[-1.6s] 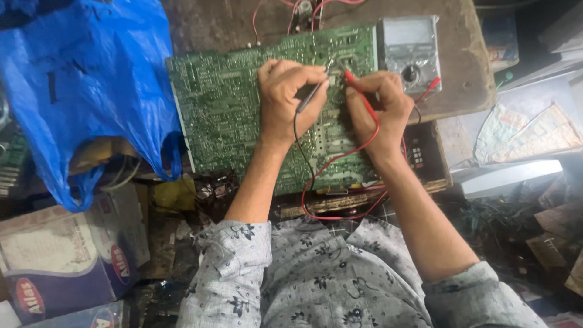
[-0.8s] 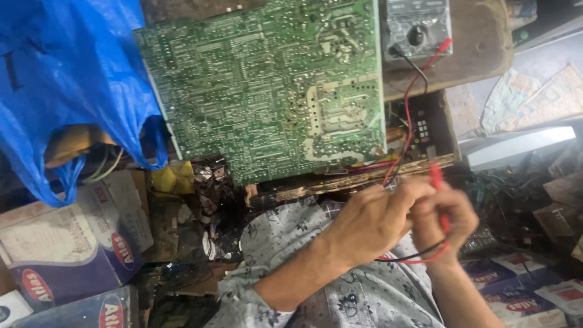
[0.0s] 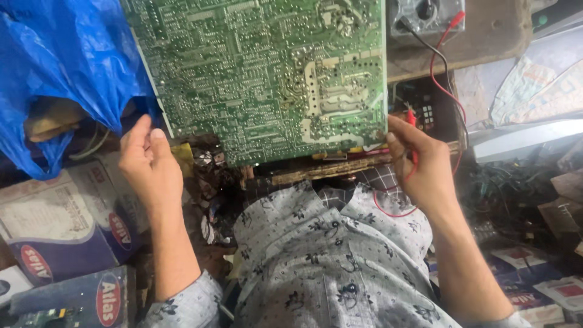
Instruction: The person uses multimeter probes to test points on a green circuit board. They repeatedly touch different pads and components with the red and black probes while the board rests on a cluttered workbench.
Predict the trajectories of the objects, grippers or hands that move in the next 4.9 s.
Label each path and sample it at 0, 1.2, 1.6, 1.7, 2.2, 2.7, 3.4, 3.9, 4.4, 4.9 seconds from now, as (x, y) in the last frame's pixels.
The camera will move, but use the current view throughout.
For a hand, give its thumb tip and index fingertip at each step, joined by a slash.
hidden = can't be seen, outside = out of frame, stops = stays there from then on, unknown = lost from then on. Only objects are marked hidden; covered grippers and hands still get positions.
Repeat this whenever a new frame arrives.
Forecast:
green circuit board: (262, 66) (265, 68) (262, 77) (260, 76) (261, 60) (324, 99) (330, 113) (337, 109) (334, 113) (324, 101)
black multimeter probe: hidden hidden hidden hidden (434, 118) (491, 152) (467, 174) (444, 196) hidden hidden
red multimeter probe: (413, 132) hidden hidden hidden (413, 69) (483, 118) (538, 160) (474, 171) (500, 103) (476, 117)
gray analog multimeter: (426, 7) hidden hidden hidden hidden hidden outside stops
left hand: (157, 133)/(146, 117) (167, 121)/(160, 102) (165, 125)/(158, 104) (164, 122)/(154, 96) (163, 109)/(160, 81) (215, 151)/(211, 125) (229, 158)/(217, 137) (411, 224)/(416, 189) (224, 142)/(214, 129) (202, 126)/(201, 115)

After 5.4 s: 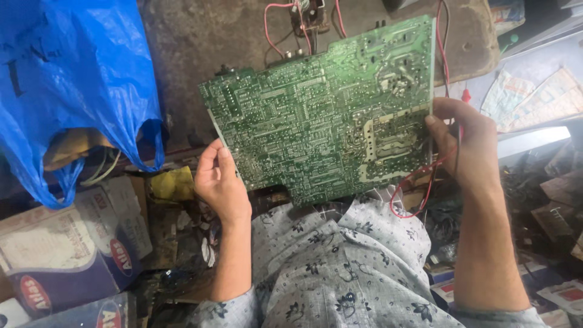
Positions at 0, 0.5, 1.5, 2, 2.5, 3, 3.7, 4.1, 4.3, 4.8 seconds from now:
black multimeter probe: hidden (469, 206) (320, 107) (331, 103) (333, 104) (332, 107) (328, 109) (330, 110) stops
red multimeter probe: (464, 109) (499, 153) (440, 88) (398, 97) (397, 94) (394, 97) (402, 103) (399, 99) stops
left hand: (225, 149)/(224, 140) (379, 209)/(370, 186) (339, 90)/(328, 86) (345, 89)/(337, 85) (347, 93)/(342, 88) (348, 94)/(342, 90) (344, 94)/(336, 91) (345, 98)/(340, 94) stops
right hand: (430, 119)/(433, 104) (565, 192)/(496, 171) (486, 106)/(421, 74) (385, 83)/(394, 78) (381, 81)/(390, 78) (378, 81)/(386, 81) (387, 87)/(398, 88) (382, 82)/(393, 84) (380, 84)/(389, 85) (380, 86)/(388, 86)

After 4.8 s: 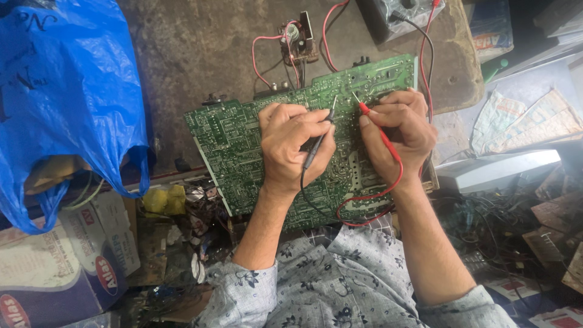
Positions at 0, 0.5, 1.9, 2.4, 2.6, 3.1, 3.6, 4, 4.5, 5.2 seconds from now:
black multimeter probe: (318, 140) (316, 139) (328, 135) (329, 134) (329, 135) (329, 135) (322, 137) stops
red multimeter probe: (381, 132) (393, 129) (393, 107) (391, 106) (390, 106) (389, 107) (406, 106) (398, 118) (389, 118) (393, 116)
left hand: (332, 129)/(326, 126) (333, 126)/(326, 122) (344, 124)/(338, 119) (345, 121)/(337, 119) (345, 122)/(337, 120) (344, 122)/(337, 120) (334, 122)/(326, 121) (333, 122)/(325, 121) (334, 123)/(327, 122) (335, 121)/(329, 114)
right hand: (365, 116)/(372, 117) (376, 114)/(386, 111) (370, 102)/(377, 101) (368, 102)/(375, 101) (366, 102)/(374, 102) (367, 104)/(375, 103) (388, 95)/(401, 98) (379, 104)/(389, 108) (372, 105)/(382, 112) (375, 106)/(387, 108)

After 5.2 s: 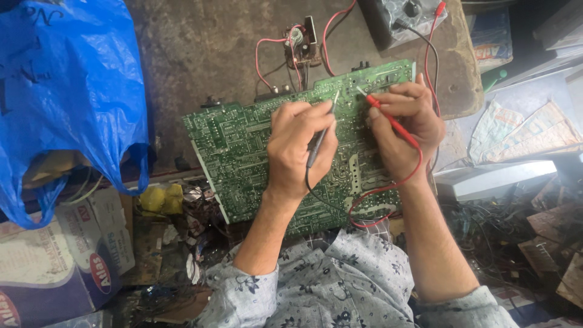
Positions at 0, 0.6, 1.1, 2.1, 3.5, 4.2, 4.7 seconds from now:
black multimeter probe: (320, 137) (310, 136) (365, 211) (290, 100) (300, 106) stops
red multimeter probe: (393, 121) (398, 117) (393, 248) (405, 127) (384, 124) (378, 128) (382, 124)
left hand: (335, 124)/(329, 117) (326, 117)/(320, 111) (387, 187)/(384, 184) (316, 93)/(305, 86) (324, 101)/(310, 99) stops
right hand: (375, 111)/(386, 112) (381, 106)/(388, 100) (380, 261)/(372, 242) (404, 118)/(390, 113) (366, 113)/(373, 105) (364, 115)/(368, 108) (367, 112)/(372, 105)

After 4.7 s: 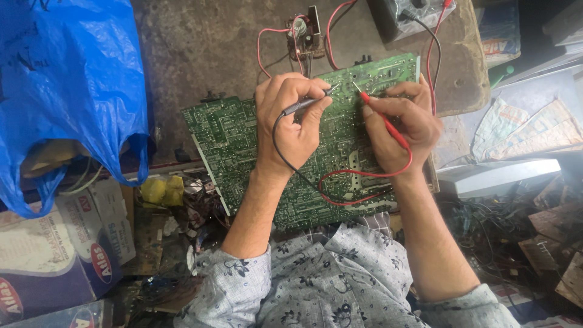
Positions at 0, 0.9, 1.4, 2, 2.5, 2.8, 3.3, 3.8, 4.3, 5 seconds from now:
black multimeter probe: (305, 102) (300, 56) (305, 55) (304, 55) (303, 55) (304, 56) (272, 168) (224, 202) (221, 193) (257, 200)
red multimeter probe: (384, 120) (380, 122) (378, 116) (372, 113) (370, 112) (371, 113) (432, 177) (436, 205) (433, 215) (378, 144)
left hand: (329, 96)/(316, 94) (329, 60)/(310, 40) (330, 61)/(317, 43) (332, 61)/(318, 49) (330, 61)/(317, 50) (331, 63)/(319, 52) (291, 157)/(282, 147) (243, 187)/(237, 180) (240, 179)/(233, 174) (280, 187)/(266, 182)
right hand: (370, 108)/(375, 101) (363, 113)/(370, 103) (361, 109)/(367, 99) (357, 106)/(361, 96) (354, 105)/(359, 95) (353, 105)/(359, 95) (425, 167)/(423, 155) (428, 199)/(429, 183) (420, 208)/(425, 193) (367, 132)/(376, 128)

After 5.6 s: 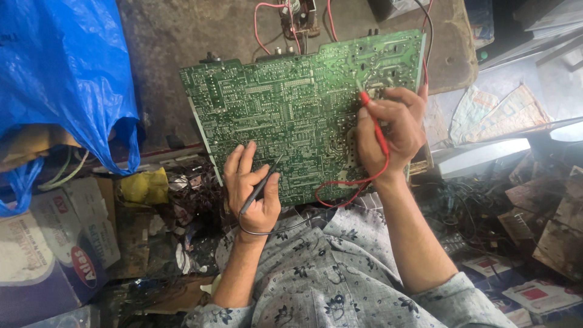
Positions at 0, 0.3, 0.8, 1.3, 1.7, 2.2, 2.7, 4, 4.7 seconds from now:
black multimeter probe: (258, 190) (257, 190) (257, 189) (258, 188) (258, 190) (257, 188) (256, 187) (255, 188) (329, 127)
red multimeter probe: (374, 122) (381, 121) (379, 126) (391, 128) (389, 132) (396, 128) (392, 130) (396, 134) (400, 144)
left hand: (278, 172)/(266, 169) (276, 171)/(266, 168) (276, 172)/(264, 169) (277, 173)/(265, 169) (277, 172)/(266, 169) (276, 172)/(265, 168) (275, 171)/(264, 167) (272, 172)/(262, 167) (351, 120)/(341, 110)
right hand: (367, 107)/(370, 109) (371, 107)/(375, 109) (370, 110)/(375, 111) (379, 119)/(386, 114) (378, 118)/(381, 117) (387, 117)/(391, 119) (383, 116)/(387, 120) (385, 117)/(389, 119) (385, 124)/(392, 125)

